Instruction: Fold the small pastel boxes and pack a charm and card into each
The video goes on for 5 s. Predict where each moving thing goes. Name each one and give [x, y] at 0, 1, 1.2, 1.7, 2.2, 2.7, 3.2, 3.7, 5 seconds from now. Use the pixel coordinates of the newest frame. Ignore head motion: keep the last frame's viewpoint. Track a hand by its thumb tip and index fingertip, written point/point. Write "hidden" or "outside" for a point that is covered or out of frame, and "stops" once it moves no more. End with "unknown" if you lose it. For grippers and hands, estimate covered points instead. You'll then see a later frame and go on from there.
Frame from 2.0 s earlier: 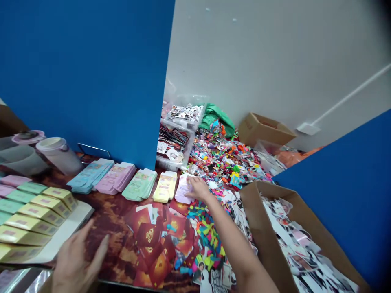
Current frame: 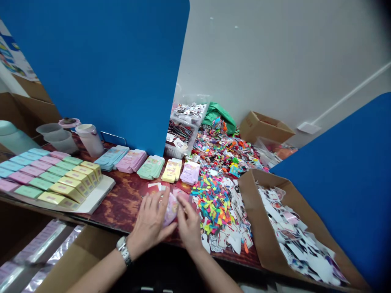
small lavender printed box: [172, 208] [148, 190] [153, 189] [167, 192] [174, 195] [182, 196] [189, 194] [193, 195] [189, 197]
left hand: [170, 218]/[166, 190] [152, 197]/[147, 180] [154, 196]/[152, 181] [164, 196]/[167, 180] [174, 201]/[172, 182] [181, 204]/[181, 184] [187, 200]/[188, 182] [191, 200]/[194, 184] [186, 206]/[187, 184]
right hand: [180, 207]/[178, 195] [180, 187]/[177, 187] [178, 184]/[173, 183] [175, 187]/[170, 183] [210, 173]/[212, 170] [222, 177]/[220, 178] [216, 184]/[215, 186] [200, 190]/[195, 186] [221, 170]/[223, 168]

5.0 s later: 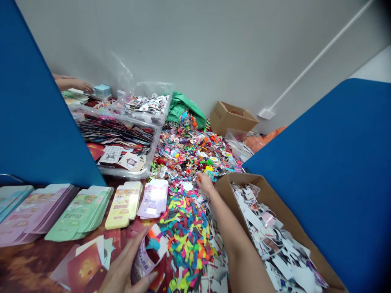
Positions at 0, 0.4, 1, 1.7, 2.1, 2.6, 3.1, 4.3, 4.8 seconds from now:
small lavender printed box: [148, 254] [148, 254] [148, 255] [144, 244] [137, 262] [127, 286] outside outside outside
blue and orange charm: hidden hidden hidden [155, 224] [143, 247] [137, 256] hidden hidden hidden
left hand: [146, 268]/[142, 233] [149, 266]/[146, 229] [146, 268]/[143, 233] [148, 250]/[143, 220] [144, 263]/[135, 229] [142, 275]/[131, 240] [139, 282]/[127, 245] outside outside

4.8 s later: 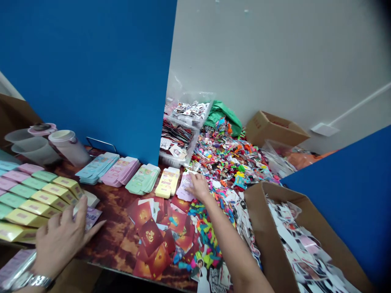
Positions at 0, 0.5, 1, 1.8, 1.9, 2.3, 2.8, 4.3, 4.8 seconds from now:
small lavender printed box: [89, 218] [78, 226] stops
small lavender printed box: [186, 187] [179, 207] [184, 214] [180, 215] [181, 211] [162, 211] [162, 208] [176, 219] [177, 219]
red card in clear sleeve: hidden hidden hidden hidden hidden [179, 217] [182, 208] [189, 215] [187, 214]
left hand: [102, 216]/[89, 194] [186, 217]/[176, 190] [179, 226]/[183, 207] [180, 230]/[176, 195] [182, 240]/[166, 195] [173, 220]/[162, 191] [169, 219]/[161, 194] [173, 224]/[176, 204] [177, 224]/[177, 204]
right hand: [188, 186]/[190, 173] [185, 206]/[180, 198] [194, 213]/[188, 205] [194, 210]/[191, 202] [198, 205]/[195, 200] [177, 224]/[180, 210] [188, 221]/[188, 212] [201, 214]/[194, 209] [198, 211]/[194, 201]

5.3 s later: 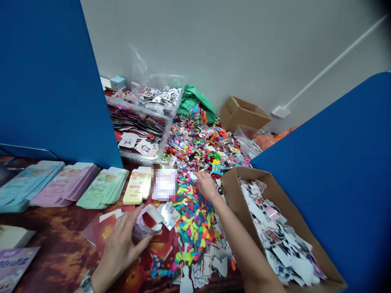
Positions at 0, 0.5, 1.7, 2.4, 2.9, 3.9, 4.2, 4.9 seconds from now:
small lavender printed box: [147, 224] [149, 229] [153, 243] [160, 231] [163, 234] [161, 231] [163, 230] [160, 223]
red card in clear sleeve: [149, 220] [152, 225] [157, 239] hidden hidden [164, 227] [166, 227] [163, 218]
left hand: [148, 231]/[143, 206] [150, 236]/[146, 211] [154, 251]/[152, 222] [161, 241]/[160, 214] [163, 241]/[162, 213] [159, 239]/[157, 212] [160, 240]/[159, 213] [160, 232]/[156, 206]
right hand: [199, 182]/[191, 174] [202, 178]/[196, 175] [193, 173]/[195, 174] [191, 221]/[190, 222] [171, 238]/[162, 234] unknown

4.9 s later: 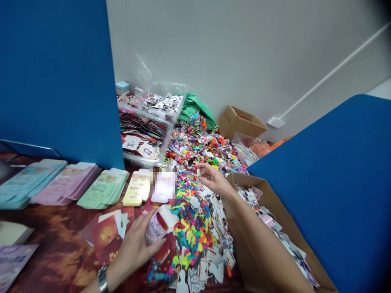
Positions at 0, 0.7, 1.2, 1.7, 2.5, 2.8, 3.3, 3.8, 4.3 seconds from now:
small lavender printed box: [159, 225] [145, 234] [148, 235] [148, 243] [146, 241] [145, 238] [69, 247] [1, 280] [19, 273]
small lavender printed box: [164, 186] [164, 186] [164, 186] [164, 186] [164, 186] [164, 186] [160, 188] [162, 190] [150, 222]
small pale wrapped charm: [199, 173] [147, 220] hidden hidden hidden hidden hidden hidden hidden
left hand: [159, 234]/[156, 208] [149, 242]/[143, 214] [148, 248]/[146, 214] [150, 255]/[151, 226] [148, 252]/[142, 218] [146, 248]/[137, 215] [75, 254]/[54, 227] [95, 241]/[71, 215] [148, 235]/[141, 208]
right hand: [200, 178]/[195, 168] [156, 224]/[150, 218] [153, 247]/[150, 238] [163, 241]/[157, 225] [156, 242]/[148, 238] [151, 252]/[143, 233] [164, 193]/[165, 175] [168, 182]/[168, 175] [154, 237]/[154, 221]

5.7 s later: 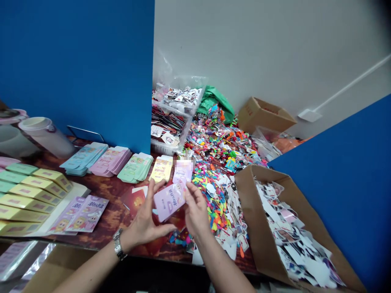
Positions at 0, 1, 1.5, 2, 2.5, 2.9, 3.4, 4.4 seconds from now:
small lavender printed box: [169, 200] [167, 206] [169, 208] [170, 207] [177, 207] [185, 208] [182, 202] [181, 196]
dark picture card: hidden [187, 197] [175, 208] [170, 207] [177, 206] [179, 204] [182, 202] [181, 201]
left hand: [173, 220]/[154, 181] [163, 218]/[168, 195] [167, 215]/[171, 196] [168, 215]/[167, 194] [175, 215]/[175, 194] [180, 214]/[184, 193] [179, 212]/[179, 189] [176, 209]/[179, 187]
right hand: [185, 191]/[184, 184] [198, 198]/[193, 193] [181, 207]/[171, 199] [212, 186]/[212, 185] [208, 200]/[208, 205] [189, 204]/[188, 208] [208, 177]/[205, 174] [207, 156]/[208, 155]

